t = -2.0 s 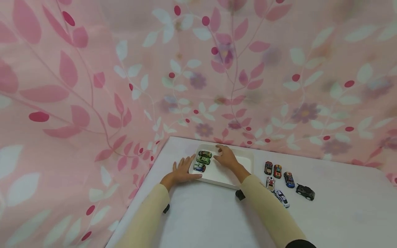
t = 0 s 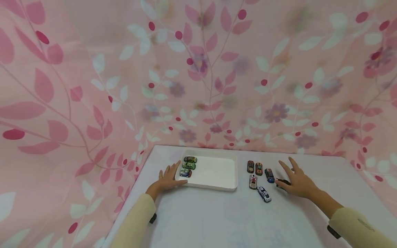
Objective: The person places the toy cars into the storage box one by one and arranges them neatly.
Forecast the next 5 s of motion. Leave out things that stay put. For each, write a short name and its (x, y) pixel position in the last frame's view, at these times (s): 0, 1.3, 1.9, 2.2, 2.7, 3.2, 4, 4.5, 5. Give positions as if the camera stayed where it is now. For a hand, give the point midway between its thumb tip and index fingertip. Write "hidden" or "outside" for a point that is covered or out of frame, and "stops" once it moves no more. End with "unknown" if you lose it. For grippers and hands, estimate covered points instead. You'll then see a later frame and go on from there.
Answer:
dark green toy tank: (283, 183) (275, 165) (241, 158) (223, 165) (210, 168) (203, 171) stops
right hand: (277, 172) (271, 168) (238, 160) (220, 167) (207, 171) (202, 174) stops

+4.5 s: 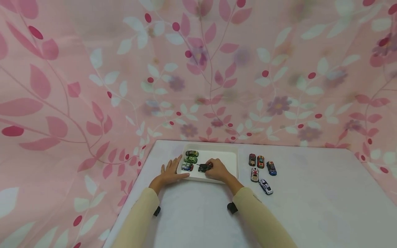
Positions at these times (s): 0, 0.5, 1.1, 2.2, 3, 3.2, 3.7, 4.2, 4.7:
right hand: (204, 171) (203, 170) (204, 171) (206, 168) (253, 148) (266, 149) (273, 161) (274, 166) (272, 169)

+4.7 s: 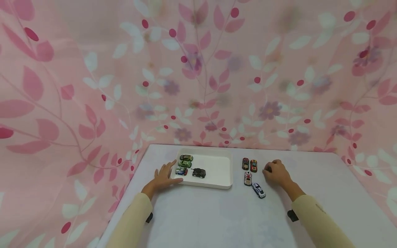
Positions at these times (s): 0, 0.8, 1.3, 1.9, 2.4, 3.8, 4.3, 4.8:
blue and orange toy car: (269, 168) (267, 166) (267, 156) (245, 149) (223, 151) (201, 163) (200, 164) hidden
right hand: (265, 172) (267, 169) (267, 158) (244, 150) (221, 152) (204, 164) (203, 164) unknown

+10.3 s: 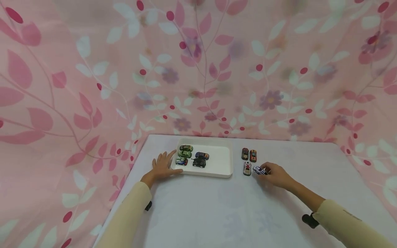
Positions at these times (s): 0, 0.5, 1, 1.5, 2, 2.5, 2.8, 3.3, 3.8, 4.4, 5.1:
white and blue toy car: (260, 170) (240, 152) (217, 148) (210, 149) (208, 148) (206, 151) stops
right hand: (258, 174) (237, 153) (214, 151) (209, 152) (207, 150) stops

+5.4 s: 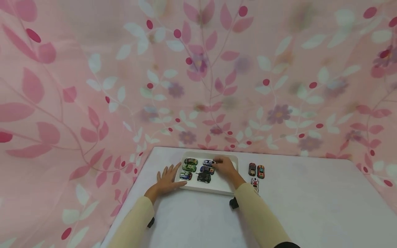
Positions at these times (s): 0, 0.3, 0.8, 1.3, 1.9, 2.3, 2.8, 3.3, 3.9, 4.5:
right hand: (211, 163) (213, 161) (234, 149) (266, 156) (271, 165) (263, 171) (254, 178) (248, 182) (247, 188) (249, 192)

